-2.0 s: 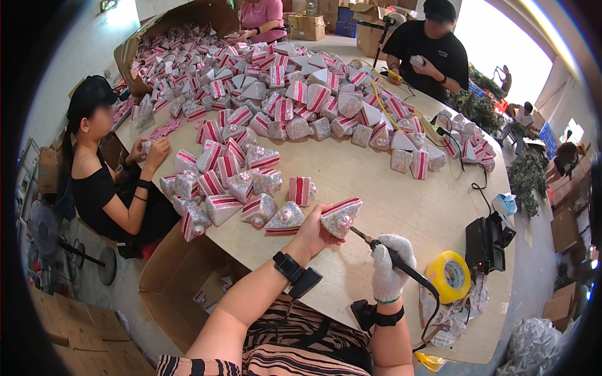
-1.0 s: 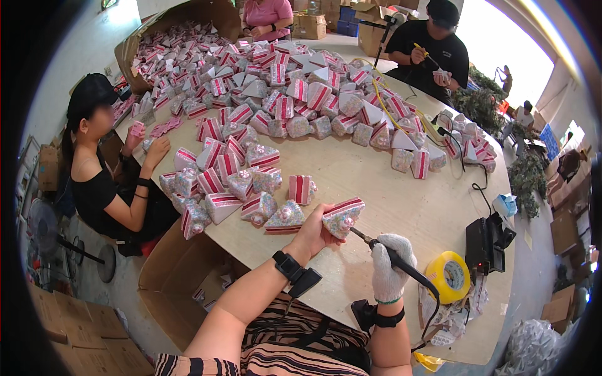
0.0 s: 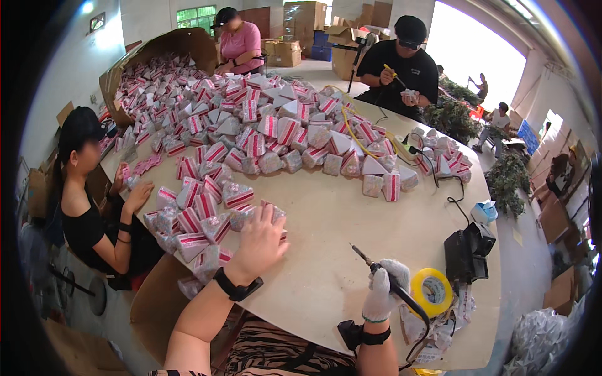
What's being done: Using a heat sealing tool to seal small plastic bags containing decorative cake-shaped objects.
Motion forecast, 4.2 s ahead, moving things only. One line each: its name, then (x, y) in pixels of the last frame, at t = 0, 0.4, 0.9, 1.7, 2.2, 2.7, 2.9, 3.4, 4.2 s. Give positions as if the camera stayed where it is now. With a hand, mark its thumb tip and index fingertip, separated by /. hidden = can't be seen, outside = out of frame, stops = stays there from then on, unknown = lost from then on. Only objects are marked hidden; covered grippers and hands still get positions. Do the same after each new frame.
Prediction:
black heat sealing iron: (386, 279) (400, 280) (394, 276) (369, 276) (366, 275) (366, 274) (366, 274) (366, 274) (420, 276)
bagged cake slice: (281, 233) (266, 227) stops
bagged cake slice: (373, 185) (373, 185) (329, 193) (320, 250) (320, 250) (320, 250) (320, 250) (322, 251) (225, 275)
left hand: (291, 239)/(287, 215) (372, 197)/(383, 178) (329, 194)/(329, 190) (317, 255)/(319, 239) (320, 256)/(320, 240) (320, 257)/(321, 240) (320, 257)/(321, 241) (319, 257)/(321, 241) (366, 190)/(374, 169)
right hand: (382, 270)/(386, 267) (397, 275)/(404, 271) (392, 272)/(398, 269) (358, 270)/(362, 267) (355, 267)/(358, 265) (355, 267)/(358, 265) (353, 268)/(358, 264) (355, 268)/(358, 265) (419, 274)/(424, 270)

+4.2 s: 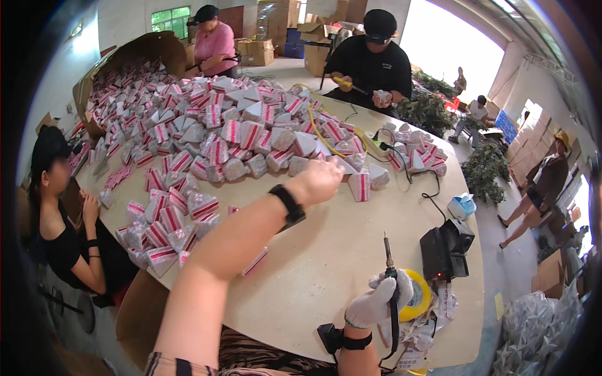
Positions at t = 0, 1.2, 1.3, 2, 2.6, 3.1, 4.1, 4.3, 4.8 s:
black heat sealing iron: (392, 282) (367, 272) (365, 274) (354, 276) (353, 275) (350, 275) (369, 275) (369, 273) (366, 269)
bagged cake slice: (359, 186) (317, 251) (317, 253) (307, 251) (308, 251) (308, 251) (269, 218) (239, 228) hidden
bagged cake slice: (240, 218) (240, 218) (240, 218) (240, 218) (240, 218) (240, 218) (222, 211) hidden hidden
left hand: (332, 192)/(340, 170) (315, 259)/(315, 237) (315, 261)/(315, 239) (317, 267)/(308, 234) (315, 266)/(309, 233) (316, 267)/(309, 234) (272, 228)/(266, 209) (237, 237)/(233, 220) (160, 294)/(145, 276)
right hand: (391, 280)/(396, 275) (356, 264)/(362, 257) (355, 264)/(360, 258) (341, 268)/(344, 266) (340, 268)/(343, 266) (337, 269)/(341, 266) (360, 265)/(360, 262) (360, 264)/(361, 261) (363, 260)/(362, 258)

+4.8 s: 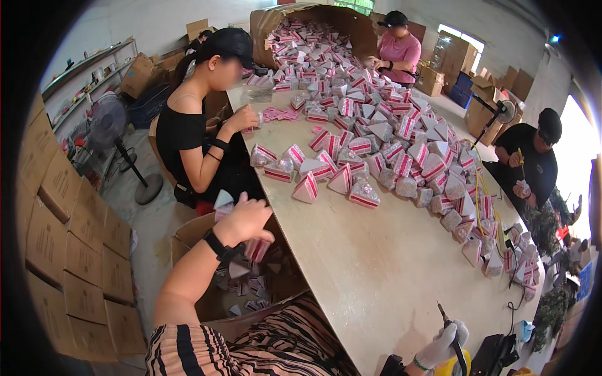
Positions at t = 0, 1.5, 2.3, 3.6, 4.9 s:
black heat sealing iron: (451, 334) (443, 331) (442, 320) hidden (463, 314)
left hand: (269, 240)/(266, 215) (319, 203)/(326, 180) (286, 172)/(283, 159) (215, 228)/(210, 230) (311, 205)/(313, 197)
right hand: (455, 325)/(455, 324) (444, 327)/(449, 328) (447, 327)/(454, 326) (452, 313)/(451, 316) (469, 321)/(473, 322)

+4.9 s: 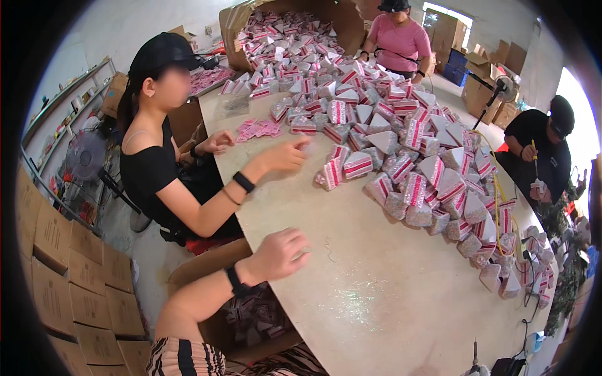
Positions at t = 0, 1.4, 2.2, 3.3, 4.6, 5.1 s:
black heat sealing iron: (475, 362) (462, 366) (461, 365) (458, 368) (424, 367) (421, 369)
bagged cake slice: (328, 175) (340, 227) (347, 258) (348, 270) (383, 293) (386, 294)
left hand: (305, 255)/(306, 246) (334, 237)/(338, 230) (345, 272)/(345, 252) (329, 164)/(336, 155) (389, 307)/(393, 293) (393, 317)/(395, 295)
right hand: (479, 370)/(484, 369) (463, 358)/(468, 355) (461, 354)/(466, 352) (458, 362)/(464, 357) (419, 361)/(427, 358) (414, 361)/(423, 360)

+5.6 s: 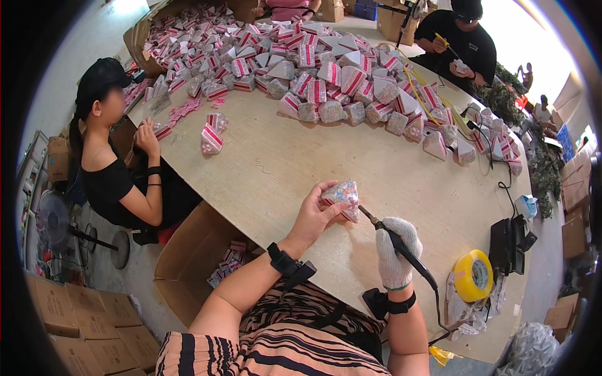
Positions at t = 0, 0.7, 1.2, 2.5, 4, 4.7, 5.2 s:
black heat sealing iron: (393, 238) (394, 238) (394, 237) (424, 247) (434, 249) (427, 257) (428, 254)
bagged cake slice: (342, 199) (343, 200) (345, 200) hidden (353, 193) stops
left hand: (344, 204)/(338, 185) (349, 205)/(340, 185) (351, 208)/(343, 186) (367, 99)/(369, 75) (298, 136)/(295, 130) (274, 40)/(266, 34) (317, 129)/(314, 99)
right hand: (380, 234)/(386, 225) (382, 232)/(389, 226) (384, 231)/(390, 225) (419, 238)/(425, 236) (429, 243)/(436, 238) (416, 255)/(425, 247) (419, 252)/(425, 246)

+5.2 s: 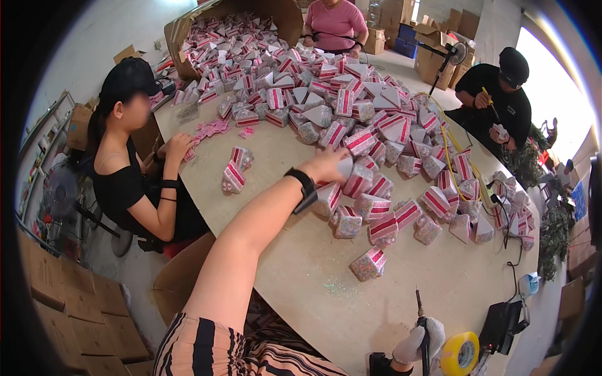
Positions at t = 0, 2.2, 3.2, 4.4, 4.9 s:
left hand: (344, 183)/(347, 149) (251, 113)/(248, 108) (265, 92)/(250, 94) (291, 109)/(281, 108) (306, 113)/(290, 109)

